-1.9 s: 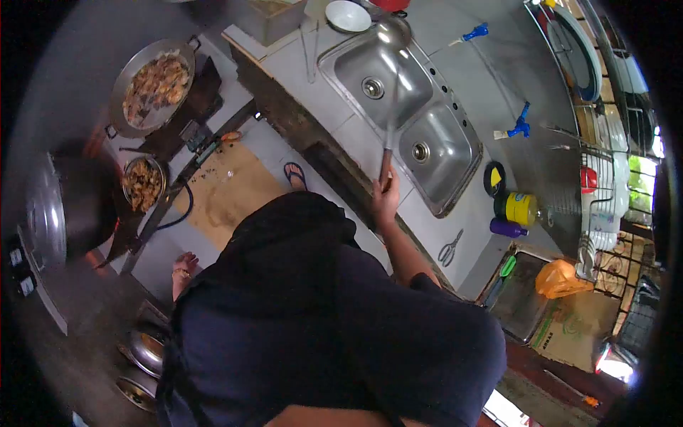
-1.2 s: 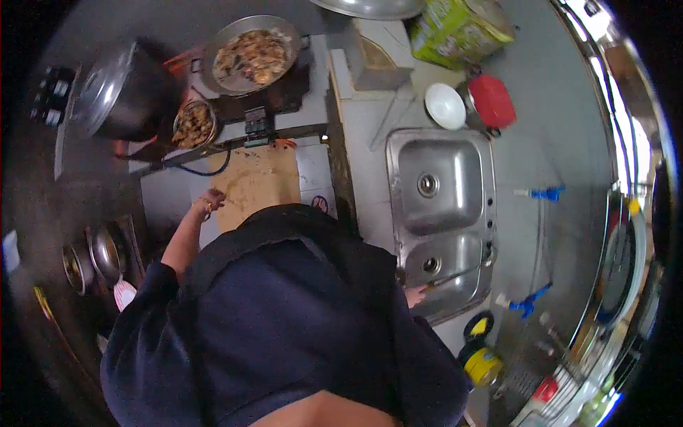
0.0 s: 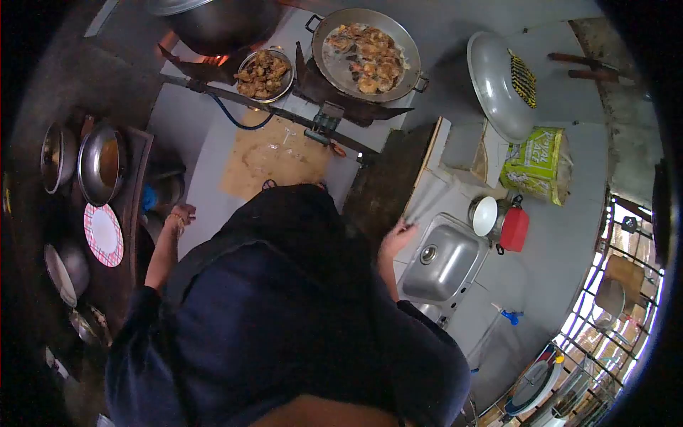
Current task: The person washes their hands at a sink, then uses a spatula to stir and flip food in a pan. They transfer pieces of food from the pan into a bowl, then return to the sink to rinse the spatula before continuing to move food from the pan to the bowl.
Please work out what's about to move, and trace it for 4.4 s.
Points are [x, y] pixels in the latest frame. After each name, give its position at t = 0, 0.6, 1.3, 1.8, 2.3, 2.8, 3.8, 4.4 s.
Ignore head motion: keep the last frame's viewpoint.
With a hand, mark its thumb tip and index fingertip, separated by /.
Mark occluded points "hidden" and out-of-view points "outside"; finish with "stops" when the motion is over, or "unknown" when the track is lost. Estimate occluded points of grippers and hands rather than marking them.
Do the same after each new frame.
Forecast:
metal tongs: [418, 207] [402, 85] [401, 85] [393, 77] [304, 64] [281, 64] [355, 52] [359, 65]
fried chicken piece: hidden hidden [390, 63] [374, 54] [276, 42] [262, 51] hidden hidden
left hand: [191, 208]/[195, 208] [211, 271]/[209, 268] [214, 226]/[215, 224] [203, 247]/[203, 244] [197, 271]/[201, 266] [216, 290]/[217, 287] [228, 274]/[225, 272] [217, 256]/[219, 255]
right hand: [405, 217]/[416, 217] [403, 92]/[409, 93] [406, 93]/[410, 95] [392, 89]/[395, 92] [304, 71]/[312, 71] [291, 73]/[300, 71] [360, 55]/[363, 52] [363, 65]/[361, 71]

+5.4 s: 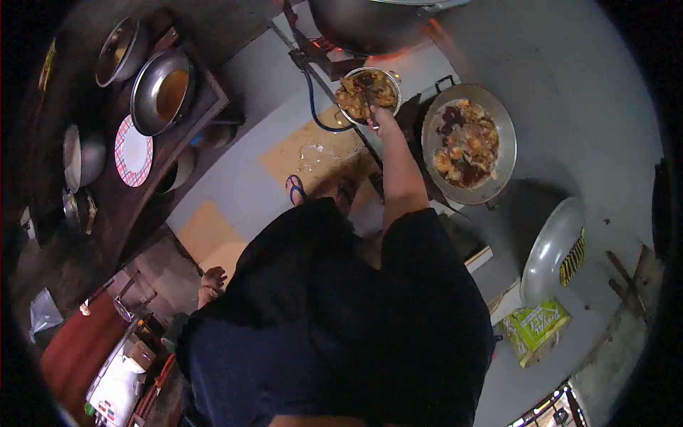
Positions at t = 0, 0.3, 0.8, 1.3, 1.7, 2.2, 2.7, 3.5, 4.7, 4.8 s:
metal tongs: [370, 101] [366, 98] [462, 146] [489, 189] [484, 183] [481, 197] [481, 200] [383, 123] [464, 160] [462, 155]
fried chicken piece: hidden hidden hidden hidden hidden [489, 173] [487, 164] [384, 95] hidden hidden
left hand: [220, 267]/[221, 264] [227, 280]/[227, 277] [223, 232]/[225, 231] [235, 234]/[238, 233] [237, 239]/[239, 236] [237, 237]/[237, 234] [230, 237]/[233, 234] [203, 254]/[205, 251] [225, 231]/[227, 228] [223, 235]/[225, 233]
right hand: [372, 103]/[370, 109] [368, 101]/[367, 106] [458, 165]/[458, 171] [483, 191]/[478, 198] [484, 186]/[481, 185] [485, 201]/[481, 199] [485, 204]/[479, 206] [381, 125]/[378, 128] [463, 173]/[464, 175] [461, 164]/[460, 167]

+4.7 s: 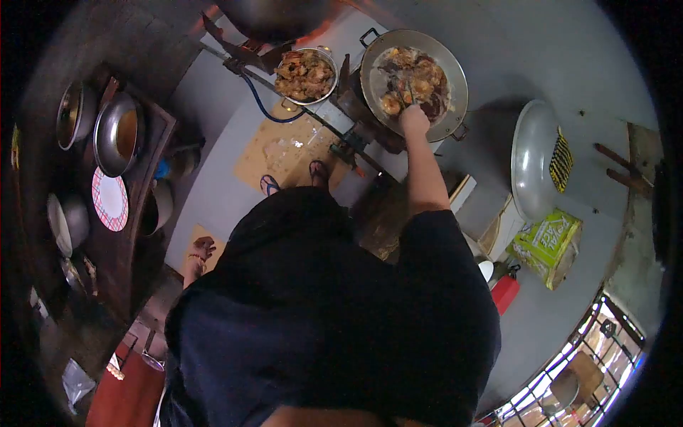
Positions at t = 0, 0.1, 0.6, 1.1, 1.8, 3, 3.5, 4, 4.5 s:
metal tongs: [407, 96] [404, 92] [408, 94] [402, 100] [399, 90] [304, 83] [398, 91] [405, 85] [411, 73]
fried chicken piece: hidden hidden [398, 79] [393, 76] [389, 67] [292, 73] hidden hidden hidden
left hand: [209, 240]/[211, 237] [210, 246]/[211, 245] [212, 247]/[219, 247] [206, 246]/[208, 244] [211, 249]/[212, 247] [216, 280]/[216, 277] [200, 234]/[202, 233] [218, 264]/[218, 262] [222, 250]/[222, 249]
right hand: [410, 108]/[412, 110] [406, 102]/[408, 105] [411, 104]/[415, 106] [406, 105]/[403, 110] [398, 103]/[398, 107] [312, 93]/[319, 94] [404, 97]/[410, 95] [406, 97]/[409, 94] [411, 83]/[415, 81]

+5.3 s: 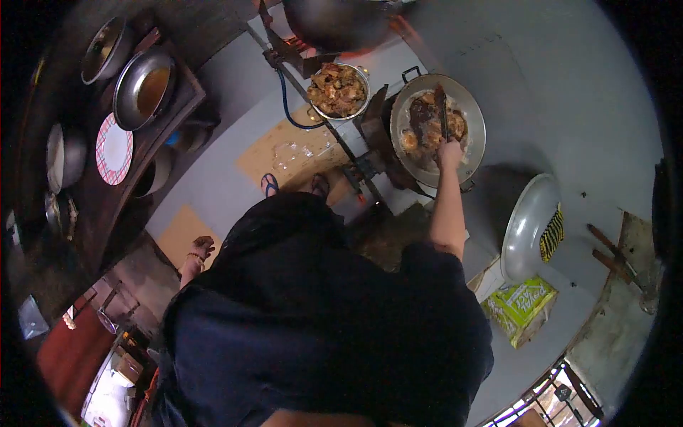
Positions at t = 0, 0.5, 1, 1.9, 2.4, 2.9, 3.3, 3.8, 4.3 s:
metal tongs: [444, 117] [365, 86] [369, 78] [427, 108] [415, 98] [342, 90] [405, 120] [439, 131] [447, 139]
fried chicken piece: [439, 94] [356, 63] hidden hidden hidden hidden hidden hidden hidden
fried chicken piece: hidden hidden hidden [432, 93] [423, 67] [336, 70] hidden hidden hidden
left hand: [209, 237]/[210, 235] [197, 247]/[198, 245] [198, 265]/[200, 259] [202, 248]/[205, 246] [202, 228]/[203, 226] [192, 254]/[194, 250] [197, 237]/[200, 236] [205, 222]/[206, 220] [208, 234]/[210, 235]
right hand: [441, 136]/[446, 140] [368, 99]/[378, 100] [367, 95]/[375, 102] [419, 113]/[417, 117] [409, 114]/[406, 117] [343, 100]/[351, 105] [401, 130]/[410, 136] [445, 136]/[445, 138] [454, 149]/[453, 149]

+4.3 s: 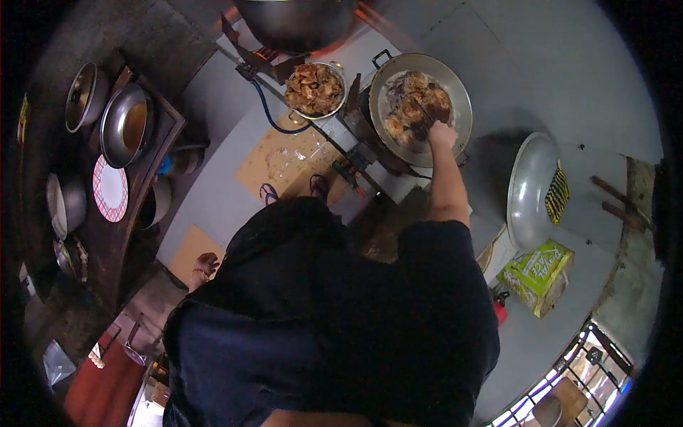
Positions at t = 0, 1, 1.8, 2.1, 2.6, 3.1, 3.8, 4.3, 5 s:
metal tongs: [428, 115] [416, 101] [337, 72] [340, 68] [341, 66] [411, 110] [413, 111] [402, 89] [323, 88]
fried chicken piece: [413, 108] [394, 73] [328, 68] stops
fried chicken piece: hidden hidden hidden hidden hidden [390, 94] [393, 94] [381, 68] [311, 80]
left hand: [213, 253]/[215, 253] [208, 245]/[210, 245] [204, 273]/[207, 271] [197, 266]/[197, 262] [195, 262]/[196, 258] [195, 248]/[196, 246] [206, 257]/[207, 255] [203, 263]/[208, 256] [209, 282]/[212, 281]
right hand: [437, 124]/[437, 125] [424, 122]/[429, 117] [345, 79]/[348, 80] [344, 74]/[346, 74] [349, 74]/[352, 76] [407, 118]/[409, 125] [411, 124]/[416, 130] [410, 118]/[417, 113] [330, 97]/[333, 97]

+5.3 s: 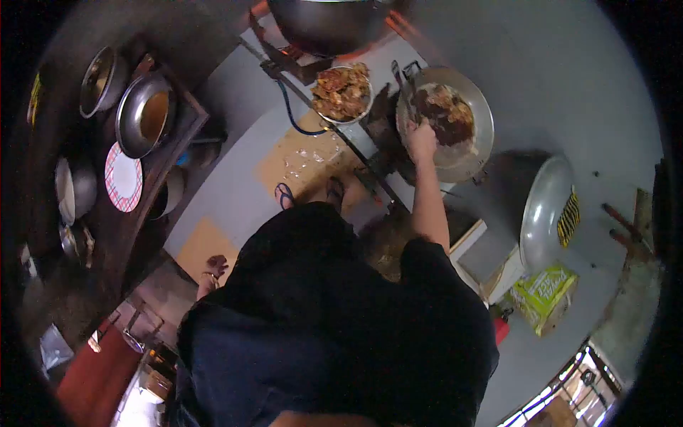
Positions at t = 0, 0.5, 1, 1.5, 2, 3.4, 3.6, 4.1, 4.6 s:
metal tongs: [407, 94] [436, 165] [432, 145] [437, 151] [404, 129] [384, 85] [439, 130] [429, 158] [435, 158]
fried chicken piece: [417, 135] [417, 135] [418, 131] [420, 132] [388, 90] [361, 72] stops
left hand: [222, 257]/[226, 257] [225, 233]/[228, 231] [230, 245]/[231, 245] [231, 249]/[233, 250] [218, 249]/[220, 248] [211, 250]/[212, 247] [216, 245]/[216, 243] [217, 232]/[219, 230] [219, 244]/[224, 245]
right hand: [412, 121]/[422, 121] [445, 181]/[448, 180] [437, 160]/[440, 157] [445, 167]/[445, 165] [410, 150]/[417, 148] [388, 110]/[396, 110] [437, 142]/[447, 143] [432, 170]/[433, 170] [443, 171]/[443, 172]

